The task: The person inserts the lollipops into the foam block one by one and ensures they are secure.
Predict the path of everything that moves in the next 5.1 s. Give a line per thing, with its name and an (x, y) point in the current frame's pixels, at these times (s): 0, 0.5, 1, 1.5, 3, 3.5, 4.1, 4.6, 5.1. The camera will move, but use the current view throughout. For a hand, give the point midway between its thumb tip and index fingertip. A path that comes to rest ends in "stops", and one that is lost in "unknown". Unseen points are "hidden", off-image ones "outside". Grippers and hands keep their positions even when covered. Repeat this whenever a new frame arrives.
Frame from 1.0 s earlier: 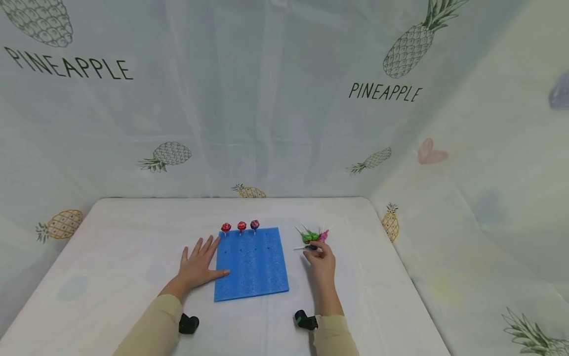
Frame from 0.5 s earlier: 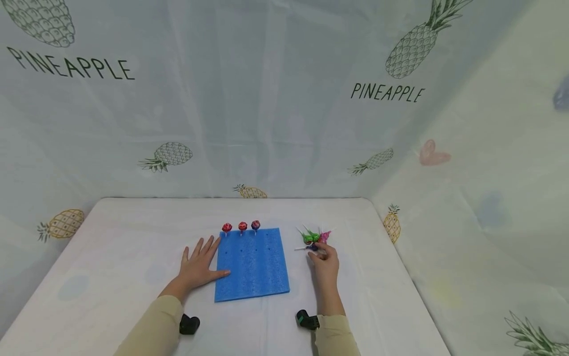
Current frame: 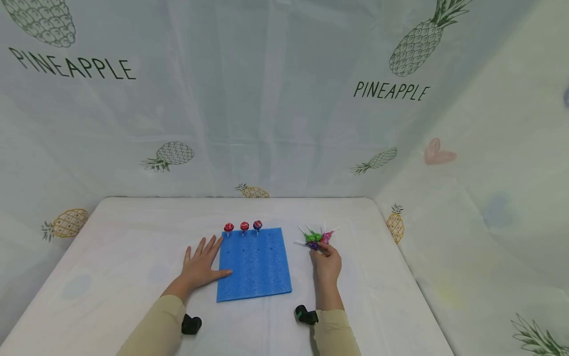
purple-wrapped lollipop: (316, 246) (317, 246) (316, 243) (297, 232) (275, 222) (273, 222) (270, 223) stops
right hand: (317, 251) (317, 251) (316, 245) (297, 233) (272, 224) (270, 224) (267, 225) stops

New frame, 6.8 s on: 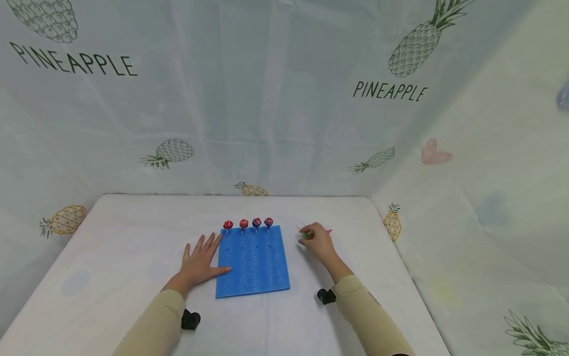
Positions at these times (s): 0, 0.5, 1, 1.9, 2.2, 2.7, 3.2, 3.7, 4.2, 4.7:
green lollipop with red top: (307, 235) (308, 237) (308, 237) (303, 236) (298, 235) (286, 234) (272, 233) (256, 233) (243, 234) (236, 234)
right hand: (301, 240) (309, 242) (308, 242) (302, 240) (298, 239) (285, 239) (270, 238) (253, 236) (239, 236) (233, 236)

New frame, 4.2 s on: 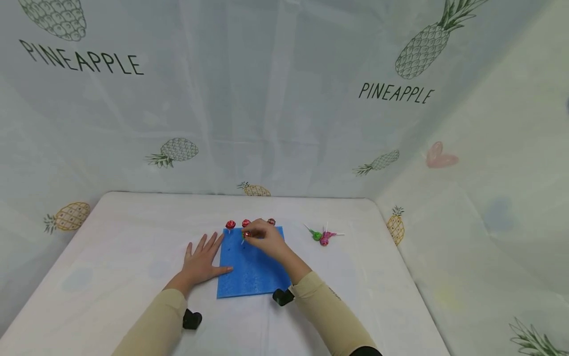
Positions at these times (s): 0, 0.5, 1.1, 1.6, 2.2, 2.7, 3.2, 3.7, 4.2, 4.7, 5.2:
green lollipop with red top: (246, 234) (239, 234) (234, 234) (232, 235) (230, 238) stops
right hand: (241, 236) (236, 236) (229, 238) (228, 239) (225, 241) (225, 243) (225, 242) (231, 243) (254, 244) (272, 245) (292, 245)

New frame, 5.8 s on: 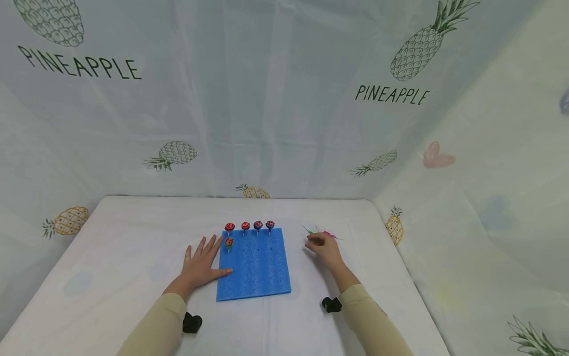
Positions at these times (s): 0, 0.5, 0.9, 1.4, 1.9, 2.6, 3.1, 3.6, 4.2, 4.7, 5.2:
green lollipop with red top: (312, 234) (316, 237) (317, 237) (317, 237) (316, 238) (301, 241) (288, 247) (275, 244) (263, 240) (253, 239) (246, 237)
right hand: (308, 245) (315, 242) (315, 241) (317, 242) (315, 242) (298, 246) (284, 252) (273, 250) (260, 246) (249, 244) (245, 241)

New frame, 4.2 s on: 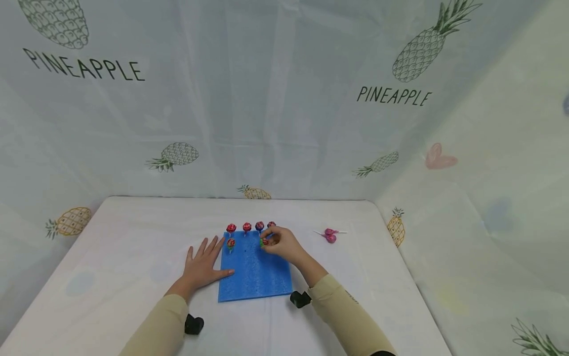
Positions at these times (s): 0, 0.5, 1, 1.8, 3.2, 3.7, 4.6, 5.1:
green lollipop with red top: (265, 241) (255, 240) (248, 238) stops
right hand: (262, 247) (250, 245) (246, 242) (246, 241) (242, 243) (242, 245) (266, 246) (294, 246)

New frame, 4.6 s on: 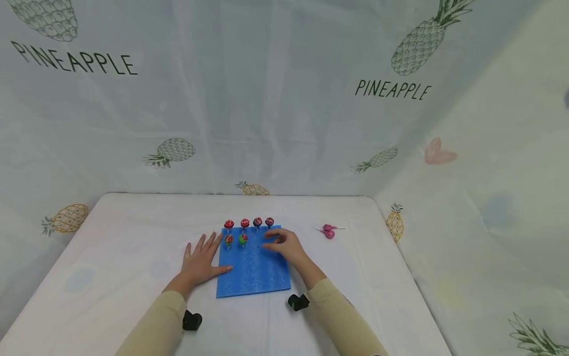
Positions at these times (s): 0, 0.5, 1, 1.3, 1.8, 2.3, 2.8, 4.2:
pink-wrapped lollipop: (329, 234) (329, 234) (329, 235) (329, 235) (330, 235) (329, 234) (329, 234) (309, 229)
right hand: (264, 243) (292, 243) (316, 242) (325, 237) (333, 235) (333, 236) (332, 238) (308, 232)

